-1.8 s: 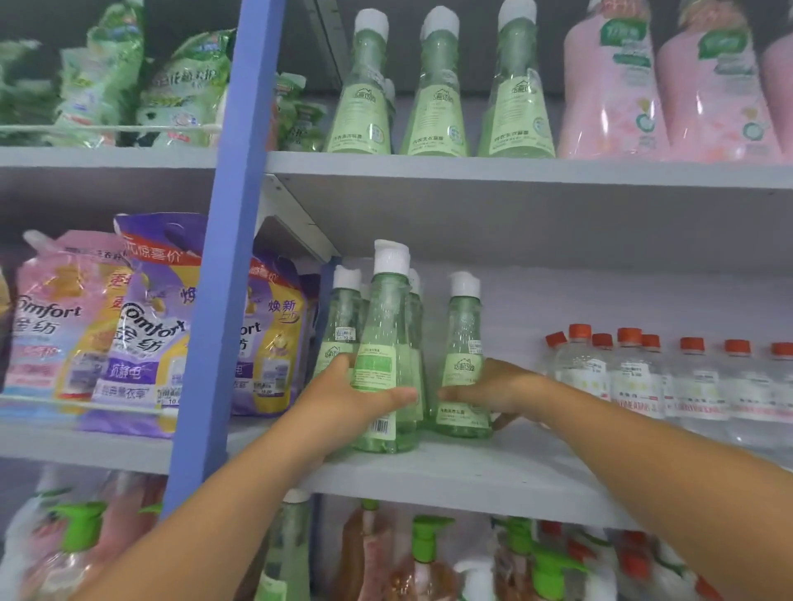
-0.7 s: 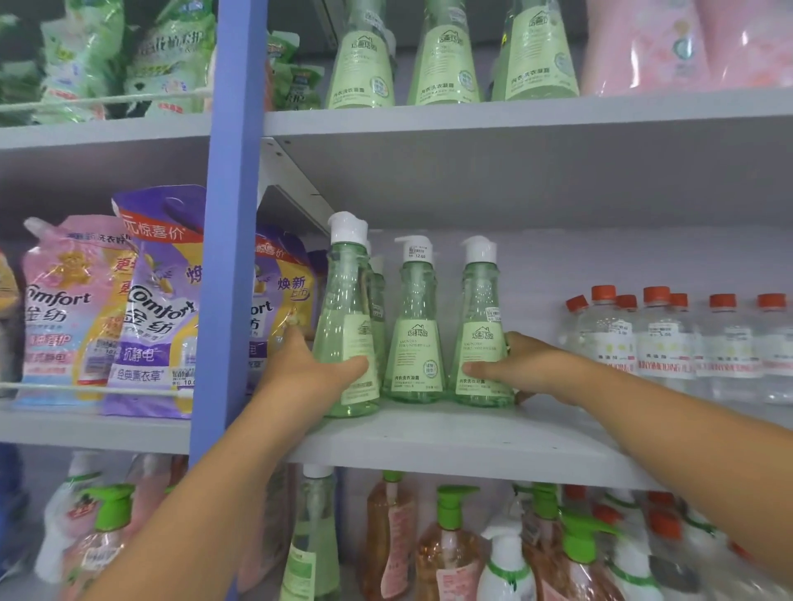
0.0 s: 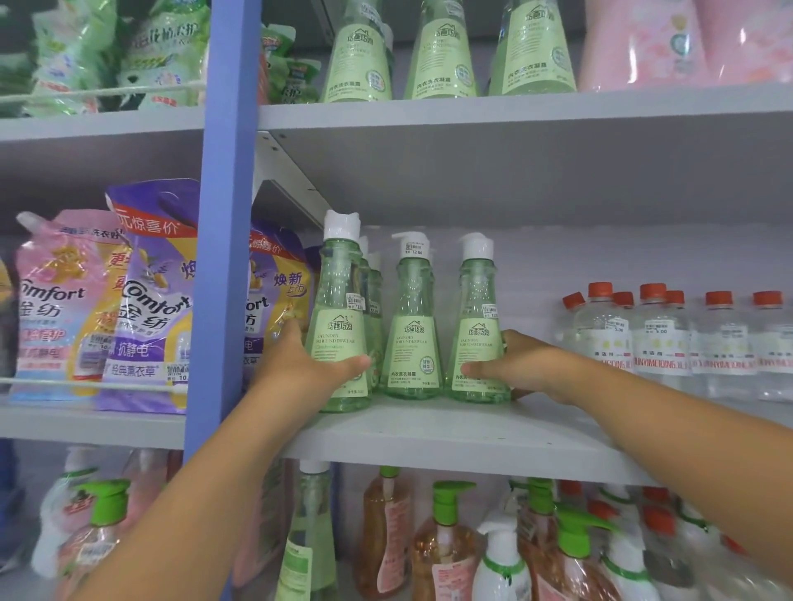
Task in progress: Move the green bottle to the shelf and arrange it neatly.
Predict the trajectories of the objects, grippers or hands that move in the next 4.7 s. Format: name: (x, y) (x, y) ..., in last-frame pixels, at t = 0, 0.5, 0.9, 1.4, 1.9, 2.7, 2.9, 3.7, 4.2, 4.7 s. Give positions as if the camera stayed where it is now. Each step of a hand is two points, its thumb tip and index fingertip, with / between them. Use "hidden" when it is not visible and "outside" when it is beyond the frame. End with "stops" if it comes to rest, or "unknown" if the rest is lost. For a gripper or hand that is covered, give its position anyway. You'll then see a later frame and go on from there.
green detergent bottle: (309, 539) (309, 539) (309, 539) (309, 539) (365, 577) outside outside (427, 319) stops
green detergent bottle: hidden hidden hidden outside outside hidden hidden (518, 323) (503, 320) (508, 319)
left hand: (370, 352)/(314, 320) (366, 355)/(328, 332) (351, 341)/(324, 298) (353, 553)/(294, 523) (379, 583)/(353, 570) outside outside/(650, 457) (466, 319)/(383, 288) (444, 356)/(411, 344) (447, 366)/(392, 347)
right hand: (458, 369)/(471, 357) (460, 368)/(483, 350) (482, 304)/(512, 279) outside outside outside outside (482, 303)/(496, 319) (481, 310)/(507, 306) (485, 349)/(499, 330)

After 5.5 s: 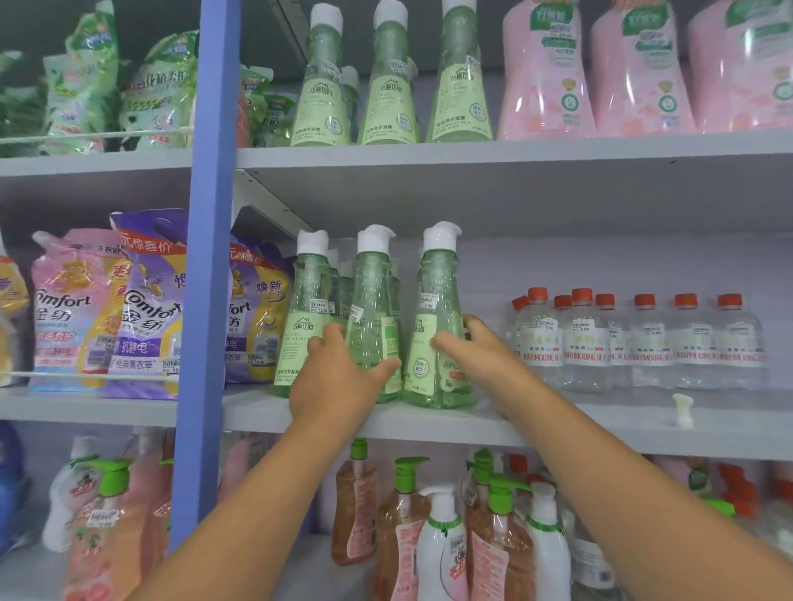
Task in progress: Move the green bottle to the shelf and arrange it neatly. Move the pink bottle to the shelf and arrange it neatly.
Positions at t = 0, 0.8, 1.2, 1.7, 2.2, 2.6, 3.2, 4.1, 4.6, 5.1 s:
pink bottle with green pump: (501, 550) (501, 550) (501, 550) (501, 550) (501, 550) (501, 550) (501, 550) outside outside (393, 576)
white pump bottle: (441, 551) (441, 551) (441, 551) (441, 551) (441, 551) (441, 551) (441, 551) (511, 581) (567, 577) (567, 577)
left hand: (395, 353)/(337, 329) (399, 358)/(341, 330) (400, 361)/(342, 322) (330, 322)/(290, 307) (324, 352)/(298, 336) (327, 361)/(291, 341) (420, 572)/(410, 559) outside/(492, 578) outside (144, 590)/(154, 568)
right hand: (426, 335)/(438, 322) (421, 348)/(431, 332) (415, 357)/(436, 331) (414, 360)/(435, 329) (417, 360)/(433, 339) (416, 364)/(434, 347) (519, 567)/(527, 536) outside outside outside/(390, 588)

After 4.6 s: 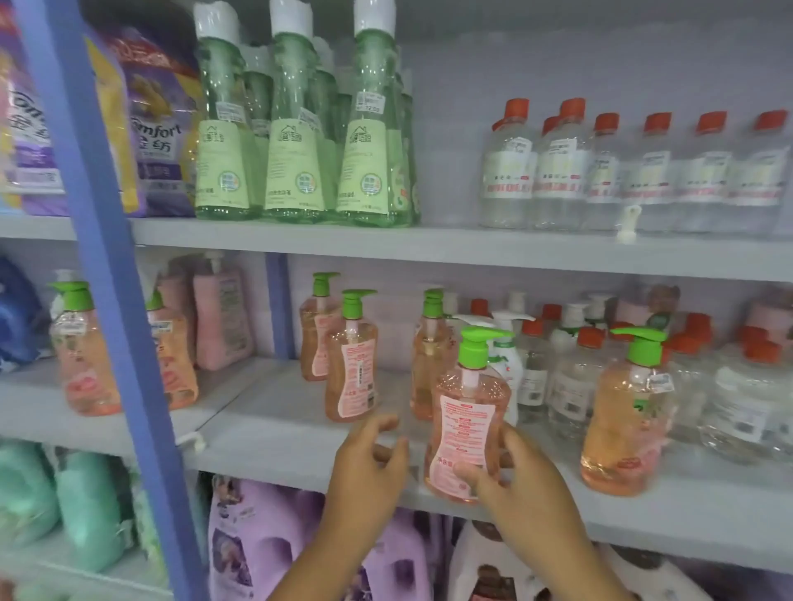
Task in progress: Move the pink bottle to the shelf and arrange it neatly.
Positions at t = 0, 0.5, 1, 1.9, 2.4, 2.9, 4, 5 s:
pink bottle with green pump: (467, 421) (329, 383) (309, 358) (334, 365) (376, 375) (412, 366) stops
pink bottle with green pump: (170, 353) (170, 353) (182, 351) (213, 339) (253, 337) (330, 368) (353, 329) (283, 331)
pink bottle with green pump: (321, 332) (321, 332) (321, 332) (321, 332) (321, 332) (321, 332) (296, 318) (254, 285)
pink bottle with green pump: (351, 363) (351, 363) (351, 363) (351, 363) (351, 363) (351, 363) (351, 363) (351, 323)
left hand: (402, 440)/(403, 422) (105, 379)/(108, 363) (163, 360)/(164, 367) (207, 429)/(210, 408) (275, 358)/(252, 332) (329, 354)/(324, 344) (330, 346)/(290, 336) (299, 338)/(292, 312)
right hand: (456, 469)/(467, 433) (320, 422)/(325, 391) (301, 386)/(324, 353) (308, 395)/(351, 372) (366, 406)/(385, 381) (368, 402)/(376, 377) (331, 358)/(365, 345) (360, 351)/(380, 337)

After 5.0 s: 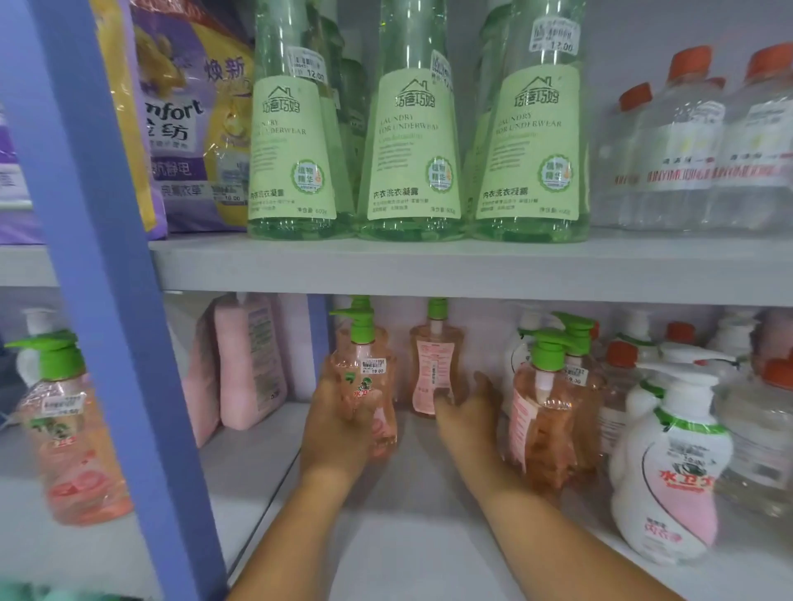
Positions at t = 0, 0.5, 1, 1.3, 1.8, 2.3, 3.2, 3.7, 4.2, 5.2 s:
pink bottle with green pump: (541, 421) (541, 421) (541, 421) (541, 421) (541, 421) (541, 417) (414, 378) (438, 382) (443, 391) (413, 351)
pink bottle with green pump: (363, 387) (347, 381) (348, 377) (351, 376) (352, 374) (340, 367) stops
pink bottle with green pump: (436, 362) (434, 359) (432, 365) (415, 361) (415, 358) (411, 350) (411, 350) (411, 350) (411, 350) hidden
pink bottle with green pump: (74, 434) (74, 434) (74, 434) (74, 434) (74, 434) (74, 434) (72, 440) (305, 585) (363, 413) (349, 395)
left hand: (379, 391)/(361, 353) (357, 395)/(326, 368) (357, 408)/(335, 369) (361, 402)/(338, 373) (347, 398)/(326, 374) (383, 440)/(359, 403) (118, 458)/(66, 441) outside/(289, 543) (403, 431)/(341, 399) (380, 423)/(347, 391)
right hand: (440, 394)/(460, 372) (413, 395)/(446, 364) (416, 398)/(453, 367) (412, 398)/(431, 370) (416, 398)/(429, 372) (506, 440)/(566, 406) (397, 424)/(411, 395) (419, 409)/(450, 412) (415, 423)/(471, 382) (449, 405)/(464, 375)

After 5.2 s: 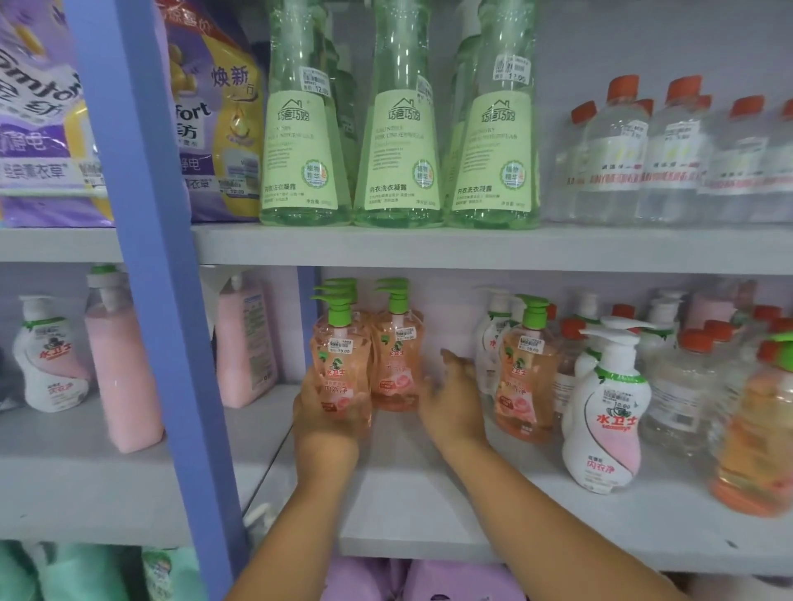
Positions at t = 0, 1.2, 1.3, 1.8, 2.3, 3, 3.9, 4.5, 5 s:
pink bottle with green pump: (341, 369) (335, 352) stops
pink bottle with green pump: (527, 374) (436, 378) (424, 372) (417, 363) (417, 363) (403, 364) (399, 363) (392, 369) (392, 369)
pink bottle with green pump: (761, 434) (774, 430) (772, 430) (559, 477) (377, 400) (346, 378) (330, 382) (331, 390) (331, 390)
left hand: (370, 389)/(339, 365) (452, 396)/(399, 354) (440, 391)/(382, 355) (399, 413)/(406, 428) (371, 399)/(355, 377) (381, 410)/(326, 373) (371, 410)/(311, 368) (411, 415)/(385, 379) (654, 448)/(592, 388)
right hand: (429, 377)/(442, 351) (743, 436)/outside (739, 440)/(781, 414) (522, 530)/(570, 418) (370, 415)/(403, 375) (386, 385)/(404, 363) (389, 399)/(407, 372) (430, 395)/(437, 371) (647, 402)/(640, 379)

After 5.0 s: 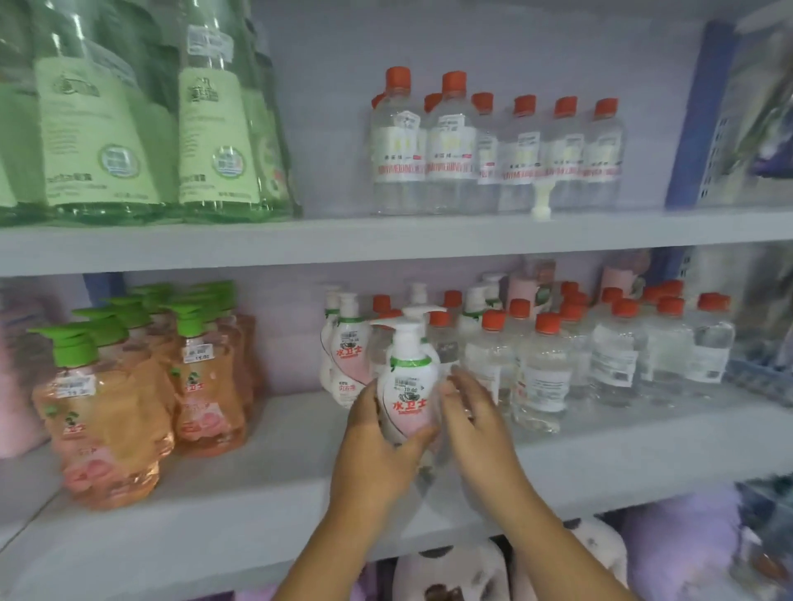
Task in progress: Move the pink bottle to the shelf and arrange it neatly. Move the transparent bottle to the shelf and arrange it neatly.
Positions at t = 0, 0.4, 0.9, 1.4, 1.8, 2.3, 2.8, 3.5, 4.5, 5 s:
white pump bottle: (408, 390) (316, 392) (320, 352) stops
white pump bottle: (428, 353) (384, 381) (369, 370) stops
clear bottle with red cap: (543, 375) (543, 375) (543, 375) (543, 375) (572, 379) (466, 413) (318, 408) stops
clear bottle with red cap: (616, 353) (616, 353) (616, 353) (616, 353) (611, 351) (586, 374) (419, 389) stops
clear bottle with red cap: (572, 353) (572, 353) (572, 353) (572, 353) (572, 353) (572, 353) (572, 353) (563, 351) (363, 423) (363, 420)
clear bottle with red cap: (663, 351) (663, 351) (663, 351) (663, 351) (663, 351) (663, 351) (663, 351) (656, 348) (471, 393) (472, 391)
left hand: (442, 429)/(398, 378) (345, 419)/(305, 385) (359, 393)/(325, 376) (587, 366)/(525, 332) (609, 377)/(551, 332) (515, 407)/(446, 365) (362, 408)/(310, 360) (596, 348)/(537, 319) (405, 423)/(344, 378) (616, 357)/(594, 327)
right hand: (441, 384)/(442, 362) (383, 416)/(401, 388) (444, 420)/(451, 390) (684, 345)/(702, 328) (595, 343)/(614, 290) (584, 385)/(577, 324) (403, 405)/(438, 338) (643, 343)/(674, 313) (458, 397)/(487, 342) (666, 345)/(676, 324)

